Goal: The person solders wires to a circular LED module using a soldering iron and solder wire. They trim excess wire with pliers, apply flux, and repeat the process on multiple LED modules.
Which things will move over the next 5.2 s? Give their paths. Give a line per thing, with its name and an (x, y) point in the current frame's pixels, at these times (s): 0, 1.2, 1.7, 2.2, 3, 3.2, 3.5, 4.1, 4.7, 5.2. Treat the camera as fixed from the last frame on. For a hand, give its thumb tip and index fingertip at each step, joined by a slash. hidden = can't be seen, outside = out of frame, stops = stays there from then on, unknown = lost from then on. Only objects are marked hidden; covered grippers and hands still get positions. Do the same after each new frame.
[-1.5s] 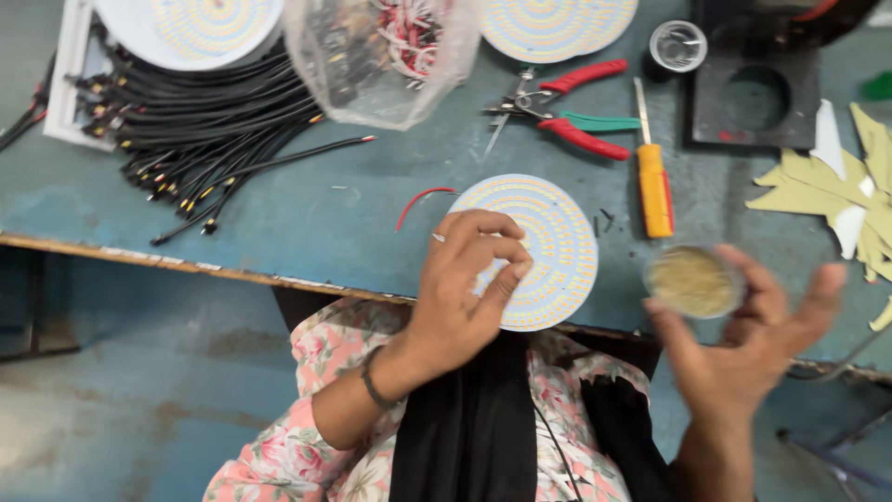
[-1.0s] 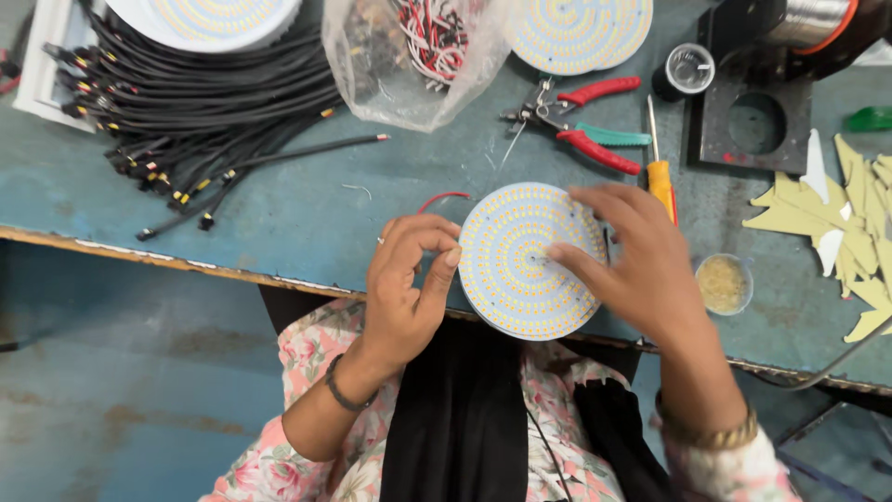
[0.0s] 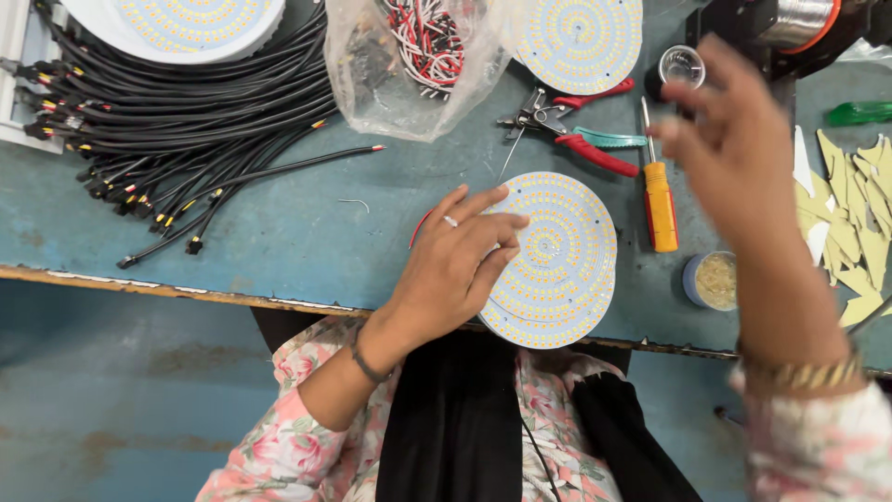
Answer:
round white LED board: (546, 245) (544, 272) stops
blue-handled soldering iron: hidden hidden hidden hidden (787, 313) (784, 304) (591, 262) (518, 223) (717, 257) (762, 293)
short piece of solder wire: hidden hidden hidden (480, 209) (396, 227) (356, 215) (322, 215) (331, 218) (388, 232) hidden
left hand: (510, 250)/(509, 241) (531, 281)/(537, 269) (533, 281)/(536, 271) (470, 227)/(461, 218) (380, 230)/(376, 229) (338, 221)/(332, 217) (307, 223)/(307, 224) (321, 226)/(316, 226) (375, 240)/(367, 239) (527, 265)/(525, 255)
right hand: (665, 124)/(699, 51) (584, 292)/(592, 245) outside/(872, 175) outside/(878, 200) (834, 325)/(798, 322) (845, 306)/(800, 303) (599, 253)/(595, 242) (494, 214)/(506, 202) (772, 246)/(726, 258) (815, 291)/(777, 293)

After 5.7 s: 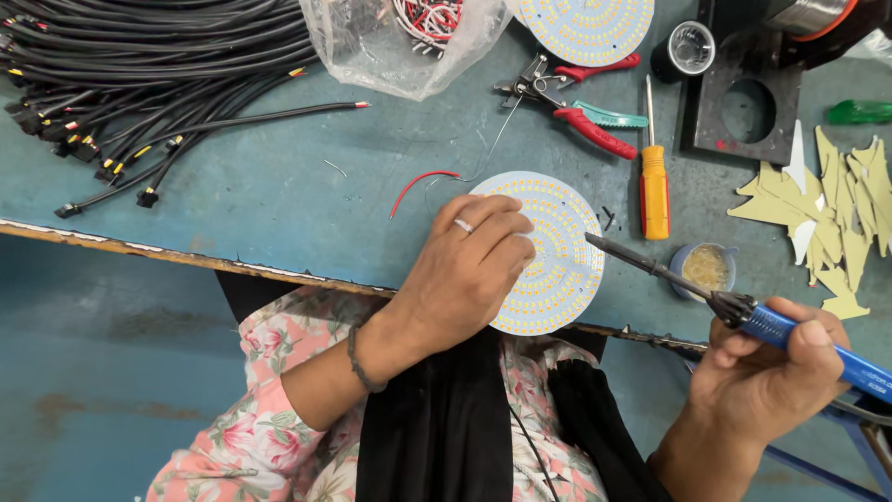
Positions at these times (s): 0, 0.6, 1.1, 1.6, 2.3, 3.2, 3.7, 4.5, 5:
blue-handled soldering iron: (760, 321) (749, 347) (726, 347) (732, 344) (737, 337) (721, 335) (725, 332) (717, 331) (718, 327)
right hand: (812, 334)/(774, 331) (805, 359)/(829, 351) (762, 353)/(774, 348) (772, 349)/(778, 348) (778, 349)/(794, 347) (754, 340)/(753, 336) (767, 338)/(767, 334) (734, 331)/(739, 324) (743, 311)/(752, 304)

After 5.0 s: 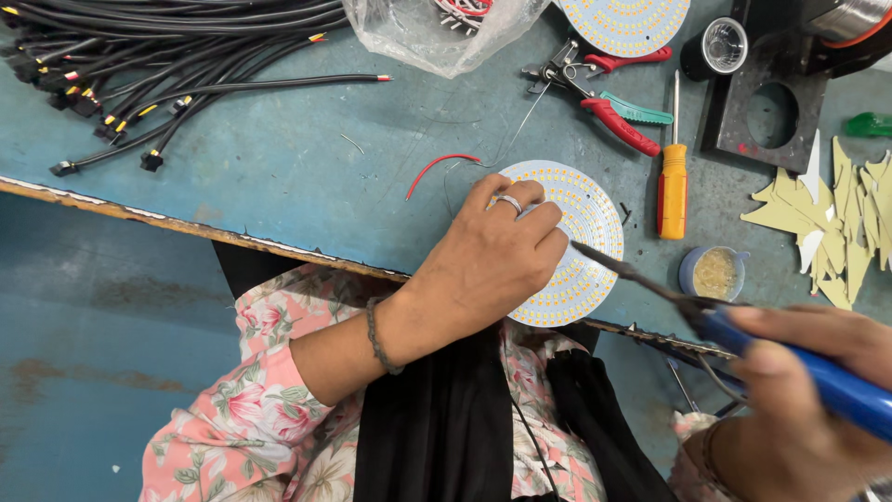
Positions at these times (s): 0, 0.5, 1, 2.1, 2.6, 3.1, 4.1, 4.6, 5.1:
blue-handled soldering iron: (736, 332) (755, 336) (733, 338) (822, 323) (755, 332) (733, 334) (747, 325) hidden hidden
left hand: (543, 254)/(537, 244) (540, 255)/(539, 245) (536, 250)/(553, 191) (540, 245)/(551, 158) (534, 246)/(543, 167) unknown
right hand: (765, 317)/(772, 310) (799, 355)/(796, 345) (753, 342)/(756, 343) (882, 350)/(857, 343) (794, 337)/(789, 336) (740, 331)/(744, 322) (771, 337)/(774, 329) unknown

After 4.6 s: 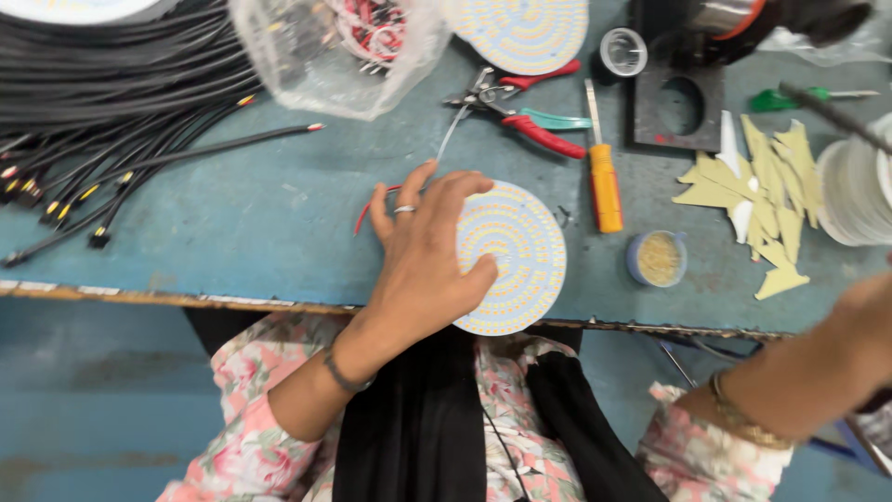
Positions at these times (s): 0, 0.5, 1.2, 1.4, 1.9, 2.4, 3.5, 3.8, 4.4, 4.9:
red-handled cutting pliers: (513, 105) (513, 105) (513, 105) (513, 105) (513, 105) (513, 105) (569, 244) (577, 263) (541, 255) (536, 254)
left hand: (487, 261)/(481, 184) (458, 270)/(457, 205) (442, 273)/(439, 231) (442, 274)/(442, 234) (445, 273)/(448, 238) (477, 266)/(480, 251) (588, 233)/(545, 217) (485, 277)/(484, 253) (488, 272)/(488, 259) (487, 268)/(488, 259)

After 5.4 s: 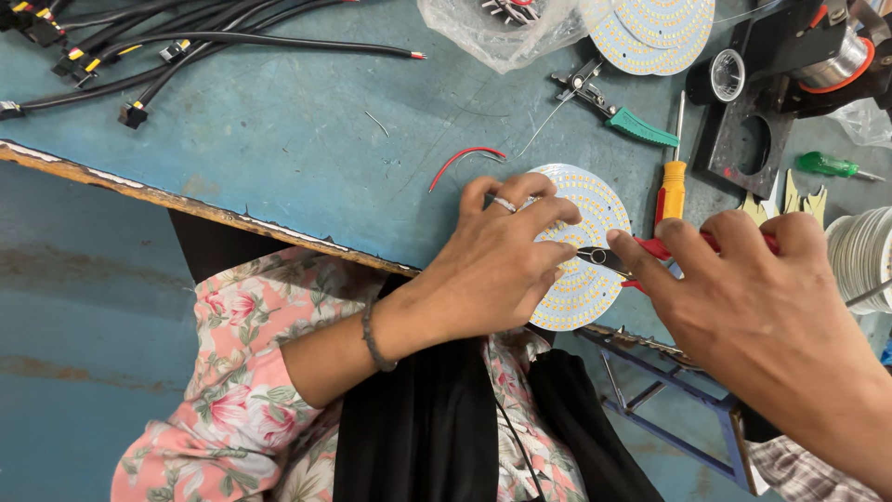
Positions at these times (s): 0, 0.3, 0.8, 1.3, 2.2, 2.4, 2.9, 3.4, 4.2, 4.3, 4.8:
red-handled cutting pliers: (644, 261) (645, 263) (645, 266) (644, 264) (655, 259) (718, 187) (615, 129) (610, 136) stops
tiny electronic component: hidden hidden hidden hidden hidden hidden (579, 253) (593, 278) (595, 263) stops
left hand: (548, 274)/(569, 258) (550, 288)/(580, 260) (563, 254)/(554, 246) (567, 246)/(567, 232) (564, 243)/(569, 230) (569, 247)/(562, 236) (573, 254)/(557, 249) (602, 283)/(591, 275) (592, 267)/(574, 267) stops
right hand: (677, 287)/(628, 231) (670, 288)/(627, 227) (670, 283)/(625, 227) (667, 283)/(627, 230) (663, 282)/(643, 229) (676, 217)/(696, 143) (599, 178)/(613, 135) (589, 284)/(599, 271) (590, 261)/(612, 268) (588, 261)/(609, 268) (588, 272)/(604, 270)

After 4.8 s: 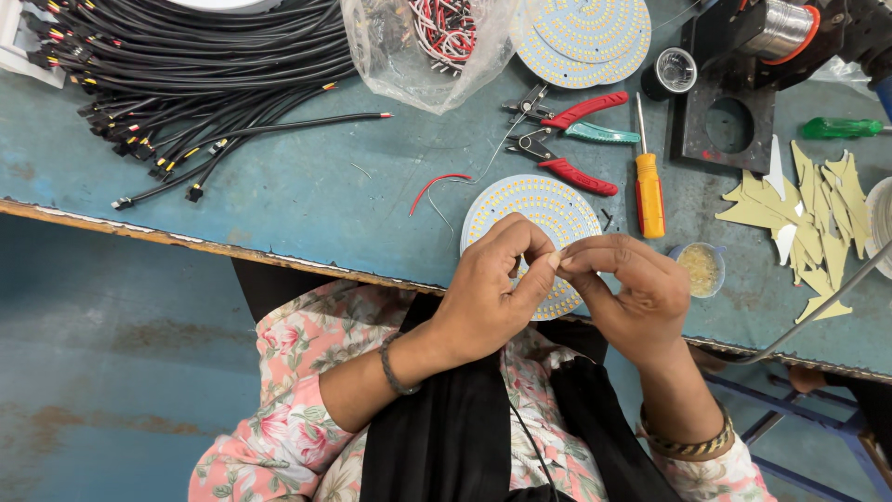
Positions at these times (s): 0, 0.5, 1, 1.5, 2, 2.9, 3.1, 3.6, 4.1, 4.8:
tiny electronic component: (560, 259) (571, 268) (574, 278) (575, 283) (573, 289) hidden hidden (586, 295) (601, 305) (633, 298)
left hand: (553, 259)/(540, 263) (558, 275)/(560, 254) (566, 283)/(562, 275) (569, 289)/(567, 276) (567, 294)/(567, 281) (579, 308)/(574, 292) (577, 309)/(575, 290) (568, 293)/(572, 280) (593, 315)/(596, 301) (598, 212)/(598, 178)
right hand: (564, 265)/(573, 260) (584, 271)/(594, 268) (577, 287)/(594, 273) (574, 290)/(587, 282) (571, 293)/(584, 288) (583, 311)/(596, 292) (583, 308)/(592, 294) (593, 301)/(589, 299) (602, 309)/(599, 306) (642, 298)/(646, 300)

